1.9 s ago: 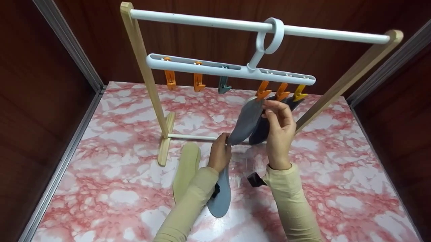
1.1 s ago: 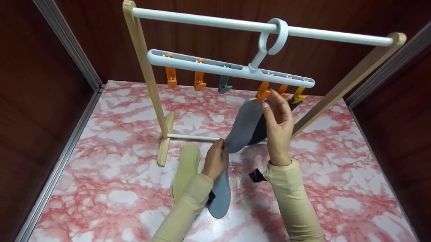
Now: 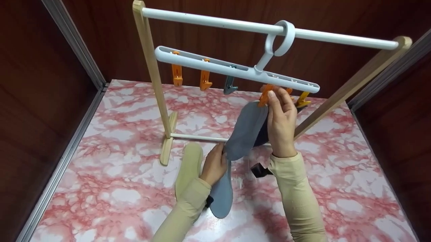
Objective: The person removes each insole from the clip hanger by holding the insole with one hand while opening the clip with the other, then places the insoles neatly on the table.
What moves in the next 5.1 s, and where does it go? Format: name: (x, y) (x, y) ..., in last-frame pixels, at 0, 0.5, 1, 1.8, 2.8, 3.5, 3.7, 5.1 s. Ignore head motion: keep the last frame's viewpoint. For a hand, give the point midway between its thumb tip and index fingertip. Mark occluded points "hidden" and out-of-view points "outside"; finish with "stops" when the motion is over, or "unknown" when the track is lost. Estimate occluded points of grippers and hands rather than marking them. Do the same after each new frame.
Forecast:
blue-gray insole: (246, 131) (247, 133) (238, 139) (224, 151) (222, 176) stops
left hand: (229, 145) (229, 154) (222, 162) (216, 176) (217, 195) (216, 197) (215, 195) (223, 169)
right hand: (274, 87) (274, 84) (272, 84) (274, 87) (270, 93) (272, 93) (270, 93) (273, 104)

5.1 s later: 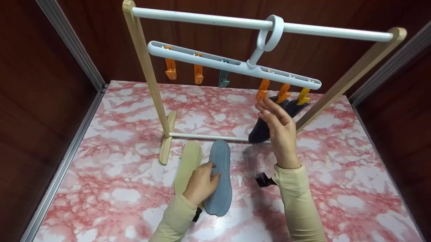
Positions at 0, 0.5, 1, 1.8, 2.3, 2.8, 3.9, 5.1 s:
blue-gray insole: (220, 177) (226, 159) stops
dark navy insole: (261, 126) (261, 126) (268, 119) (270, 119) (272, 120) (270, 124) (266, 136) (254, 154)
left hand: (221, 168) (239, 150) (259, 132) (262, 132) (262, 133) (259, 135) (256, 146) (249, 167)
right hand: (269, 102) (278, 108) (293, 110) (295, 106) (298, 99) (296, 90) (291, 88) (286, 93)

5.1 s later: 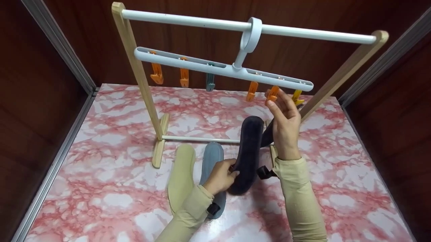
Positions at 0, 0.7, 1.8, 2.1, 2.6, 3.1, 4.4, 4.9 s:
dark navy insole: (247, 155) (245, 171) (247, 183) (248, 184) (251, 185) (253, 194) stops
dark navy insole: (268, 135) (268, 135) (268, 135) (268, 135) (268, 135) (268, 135) (284, 138) (285, 143)
left hand: (242, 168) (241, 180) (242, 186) (242, 181) (243, 180) (253, 151) (262, 149) (265, 150)
right hand: (277, 94) (276, 97) (278, 102) (281, 109) (290, 119) (309, 120) (304, 112) (305, 110)

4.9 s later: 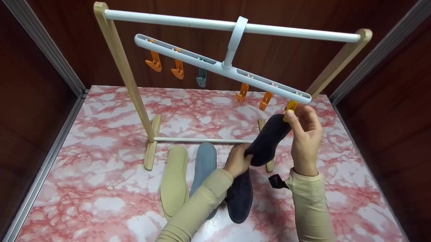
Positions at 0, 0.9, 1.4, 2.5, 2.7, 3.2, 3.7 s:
dark navy insole: (268, 140) (256, 143) (245, 155) (242, 186) stops
left hand: (257, 148) (250, 161) (243, 169) (242, 191) (242, 190) (238, 185) (237, 187)

